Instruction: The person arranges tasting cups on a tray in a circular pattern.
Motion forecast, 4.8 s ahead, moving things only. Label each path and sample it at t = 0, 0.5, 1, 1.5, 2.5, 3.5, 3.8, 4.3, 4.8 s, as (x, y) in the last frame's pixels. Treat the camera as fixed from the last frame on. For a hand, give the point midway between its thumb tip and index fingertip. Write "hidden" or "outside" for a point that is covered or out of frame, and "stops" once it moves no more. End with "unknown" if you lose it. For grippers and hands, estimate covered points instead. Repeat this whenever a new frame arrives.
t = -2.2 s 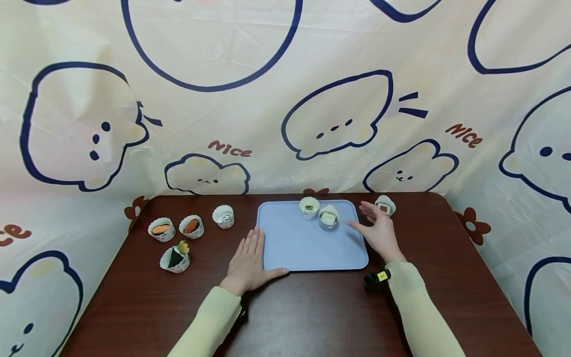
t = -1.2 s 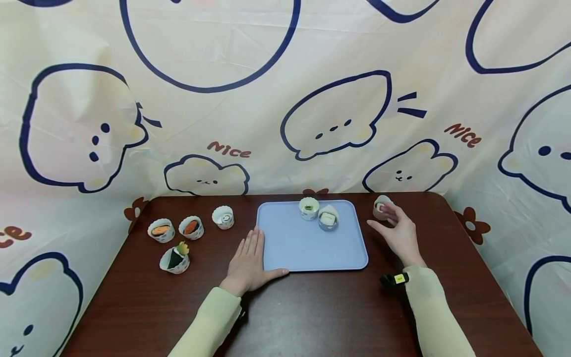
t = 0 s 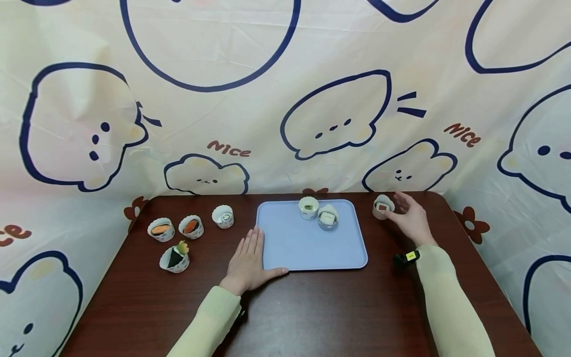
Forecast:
paper cup with red-centered sushi roll: (384, 206) (384, 206) (384, 206) (383, 206) (384, 206) (380, 206) (379, 207) (376, 208) (372, 211)
right hand: (384, 200) (379, 204) (379, 204) (379, 205) (380, 206) (377, 206) (375, 206) (372, 207) (367, 211)

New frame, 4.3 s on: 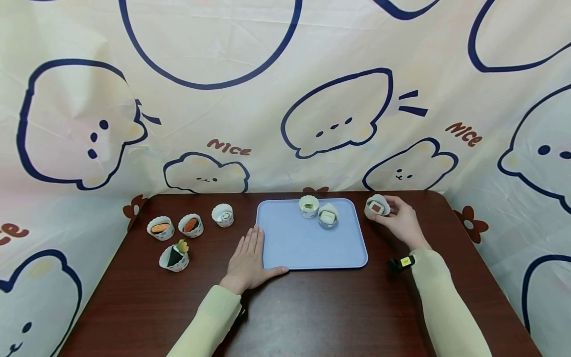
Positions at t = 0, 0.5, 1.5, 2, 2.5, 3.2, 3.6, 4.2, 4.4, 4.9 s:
paper cup with red-centered sushi roll: (377, 207) (372, 210) (361, 221) (352, 229) (347, 233) (343, 235) stops
right hand: (372, 206) (367, 210) (354, 222) (346, 229) (341, 233) (336, 235) stops

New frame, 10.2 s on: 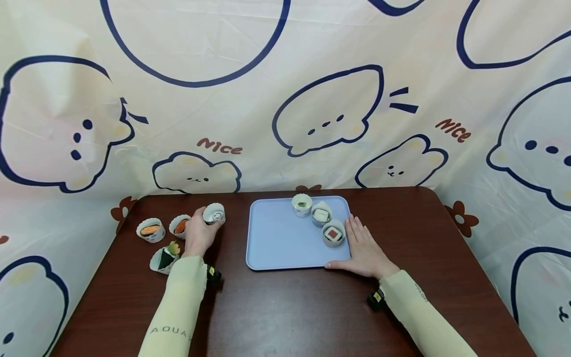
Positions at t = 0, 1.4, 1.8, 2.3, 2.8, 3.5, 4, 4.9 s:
paper cup with smiley sushi roll: (213, 214) (217, 212) (221, 212) (228, 209) (233, 209) (246, 210) (259, 216) (279, 226)
left hand: (206, 215) (210, 213) (215, 213) (222, 212) (227, 211) (241, 213) (254, 218) (274, 228)

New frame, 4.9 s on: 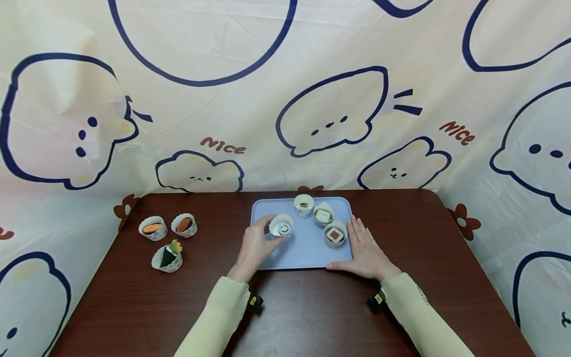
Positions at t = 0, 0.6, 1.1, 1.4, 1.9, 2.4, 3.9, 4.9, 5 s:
paper cup with smiley sushi roll: (281, 226) (294, 236) (305, 243) (308, 244) (312, 245) stops
left hand: (276, 228) (289, 237) (299, 244) (303, 245) (307, 246) (308, 245) (285, 240) (264, 238) (261, 237)

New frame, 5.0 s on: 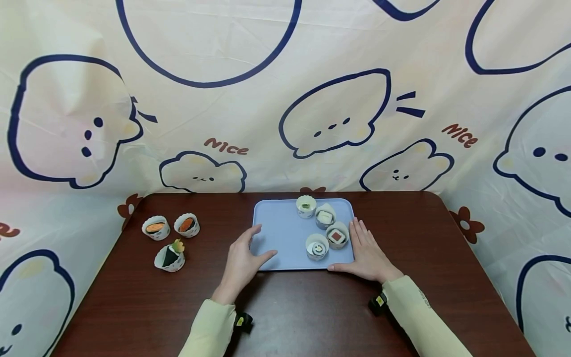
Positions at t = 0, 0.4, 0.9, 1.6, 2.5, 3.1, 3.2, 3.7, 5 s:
left hand: (263, 238) (251, 237) (235, 235) (212, 235) (178, 229) (152, 232) (151, 234) (149, 243) (164, 254)

